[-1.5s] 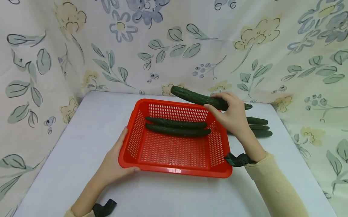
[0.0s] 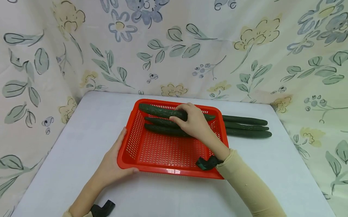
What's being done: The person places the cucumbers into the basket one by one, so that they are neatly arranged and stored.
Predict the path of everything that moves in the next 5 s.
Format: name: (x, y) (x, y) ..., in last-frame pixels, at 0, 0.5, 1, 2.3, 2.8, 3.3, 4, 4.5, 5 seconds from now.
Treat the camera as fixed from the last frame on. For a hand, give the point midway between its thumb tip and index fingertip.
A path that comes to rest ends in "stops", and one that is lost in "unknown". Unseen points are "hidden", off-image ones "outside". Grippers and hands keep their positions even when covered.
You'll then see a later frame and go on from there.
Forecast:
green cucumber: (176, 115) (176, 124) (175, 133) (176, 138) stops
right hand: (172, 115) (170, 125) (168, 133) (169, 139) (169, 136) (177, 121) (212, 113) (230, 118) (238, 123)

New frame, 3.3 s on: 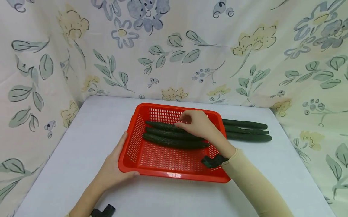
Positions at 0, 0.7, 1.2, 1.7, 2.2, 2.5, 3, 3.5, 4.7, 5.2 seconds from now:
right hand: (177, 124) (212, 116) (230, 121) (238, 126) (245, 126) (245, 128) (243, 129) (242, 132) (240, 139) (240, 139)

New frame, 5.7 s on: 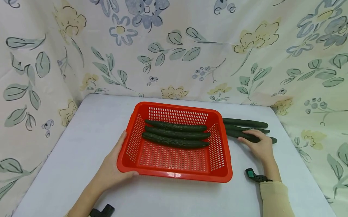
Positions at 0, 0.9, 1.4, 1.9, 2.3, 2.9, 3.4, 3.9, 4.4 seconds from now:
green cucumber: (249, 137) (256, 128) (256, 125) (249, 124) (241, 123) (224, 116) (208, 112) (190, 114) (175, 120)
right hand: (242, 136) (252, 127) (251, 123) (244, 124) (236, 123) (220, 117) (203, 113) (186, 115) (169, 121)

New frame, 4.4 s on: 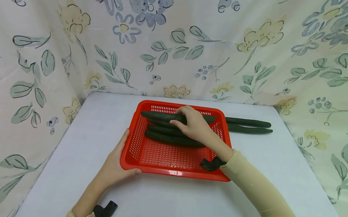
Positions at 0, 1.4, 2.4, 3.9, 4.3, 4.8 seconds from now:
green cucumber: (178, 119) (176, 140) (176, 149) stops
right hand: (172, 120) (168, 141) (169, 151) (190, 124) (214, 121) (236, 118)

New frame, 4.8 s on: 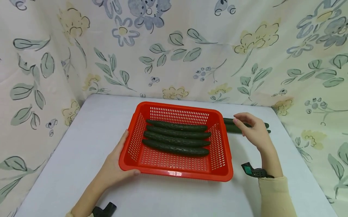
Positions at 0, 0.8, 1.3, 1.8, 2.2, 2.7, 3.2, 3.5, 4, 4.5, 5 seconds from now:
green cucumber: (244, 130) (244, 130) (244, 130) (244, 130) (245, 131) (245, 133) (246, 133) (246, 133) (251, 128) (256, 125) (255, 122)
right hand: (234, 119) (247, 121) (243, 127) (240, 129) (239, 130) (239, 131) (239, 132) (240, 131) (247, 127) (250, 122) (249, 121)

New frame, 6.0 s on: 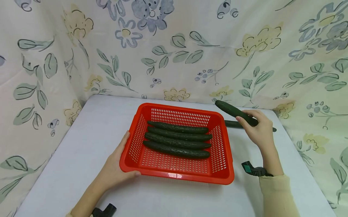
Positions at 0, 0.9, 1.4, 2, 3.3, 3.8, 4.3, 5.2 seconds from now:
green cucumber: (245, 117) (225, 110) (215, 107) (198, 110) (176, 141) (175, 151) (175, 157) (175, 160)
right hand: (240, 116) (220, 109) (207, 108) (190, 110) (165, 141) (165, 153) (167, 159) (166, 161)

